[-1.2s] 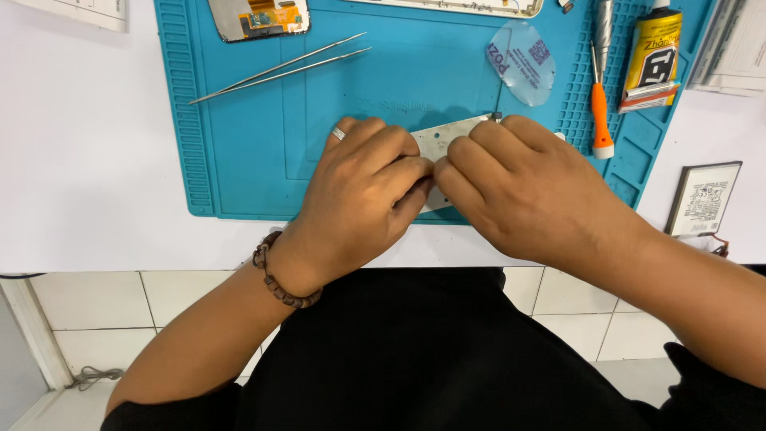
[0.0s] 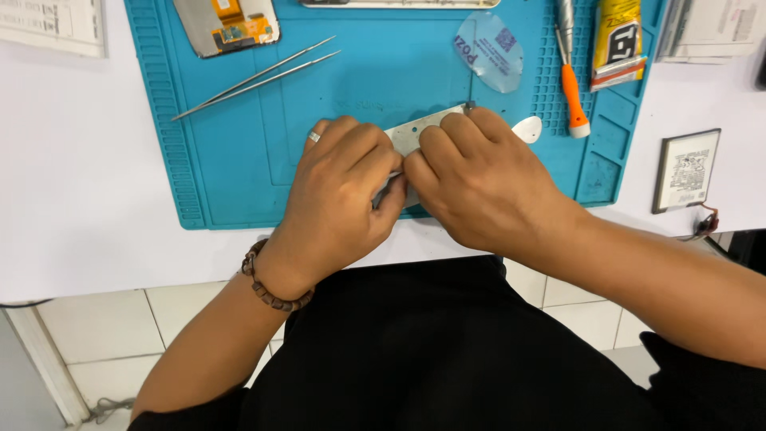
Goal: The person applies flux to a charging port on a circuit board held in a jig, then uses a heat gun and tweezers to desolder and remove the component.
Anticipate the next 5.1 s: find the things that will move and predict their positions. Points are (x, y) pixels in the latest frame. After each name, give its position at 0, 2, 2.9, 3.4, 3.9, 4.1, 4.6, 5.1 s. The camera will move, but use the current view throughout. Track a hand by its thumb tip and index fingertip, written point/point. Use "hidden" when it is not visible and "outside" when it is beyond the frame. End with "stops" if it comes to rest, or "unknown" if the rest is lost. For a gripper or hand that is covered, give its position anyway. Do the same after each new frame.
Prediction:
green-handled soldering iron: hidden hidden hidden (681, 280) (639, 241) (620, 240) (607, 245) (598, 245)
metal jig with small circuit board: (409, 162) (403, 152) (424, 165) (454, 188) (443, 170) (446, 170) stops

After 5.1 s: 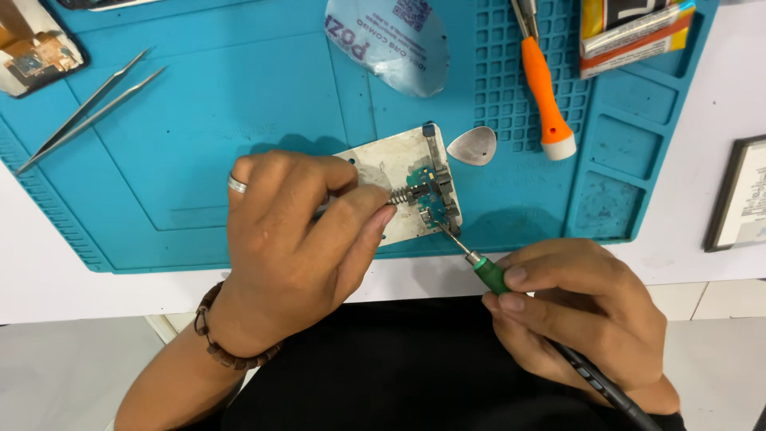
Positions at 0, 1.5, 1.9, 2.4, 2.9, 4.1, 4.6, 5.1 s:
green-handled soldering iron: (539, 326) (526, 319) (522, 323) (526, 324) (523, 324) (560, 324) (553, 323) (551, 322)
metal jig with small circuit board: (365, 196) (364, 200) (363, 199) (364, 198) (365, 199) (363, 209) (367, 215) (367, 215)
left hand: (384, 207)/(376, 203) (382, 203)/(374, 200) (383, 205)/(375, 202) (382, 204)/(374, 201) (380, 204)/(373, 202) (409, 236)/(374, 218) (410, 225)/(374, 214) (410, 227)/(375, 215)
right hand: (487, 301)/(510, 305) (478, 299)/(501, 305) (476, 303)/(497, 304) (481, 307)/(504, 305) (480, 307)/(497, 297) (507, 307)/(539, 295) (497, 307)/(529, 293) (494, 302)/(527, 292)

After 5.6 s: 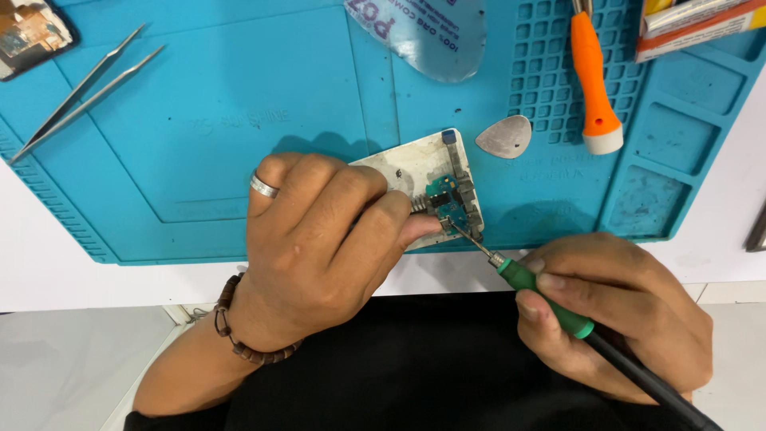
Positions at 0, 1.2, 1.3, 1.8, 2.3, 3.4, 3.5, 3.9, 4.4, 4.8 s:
green-handled soldering iron: (580, 327) (540, 352) (539, 352) (562, 342) (576, 332) (533, 352) (539, 353) (588, 347) (583, 333) (587, 326)
right hand: (516, 303)/(555, 295) (489, 308)/(519, 308) (489, 306)/(518, 308) (503, 302)/(536, 298) (509, 300)/(541, 291) (485, 297)/(514, 302) (489, 301)/(517, 302) (530, 311)/(567, 305) (520, 295)/(555, 292) (522, 291)/(553, 285)

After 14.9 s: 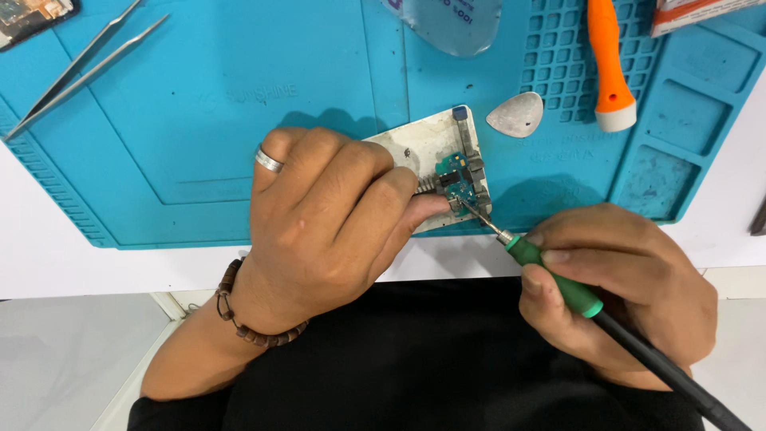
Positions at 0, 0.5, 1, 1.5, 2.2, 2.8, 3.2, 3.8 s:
green-handled soldering iron: (590, 308) (590, 300) (597, 299) (723, 316) outside outside outside outside
metal jig with small circuit board: (396, 187) (396, 186) (395, 186) (393, 205) (402, 207) (433, 214) (422, 210) (418, 206)
left hand: (449, 208)/(402, 192) (448, 207)/(402, 192) (449, 208)/(402, 191) (448, 222)/(402, 210) (408, 214)/(385, 200) (448, 227)/(417, 215) (447, 226)/(422, 208) (440, 221)/(409, 203)
right hand: (526, 278)/(565, 267) (524, 272)/(562, 262) (531, 269)/(564, 258) (685, 303)/(674, 268) outside outside (752, 323)/(755, 330) outside

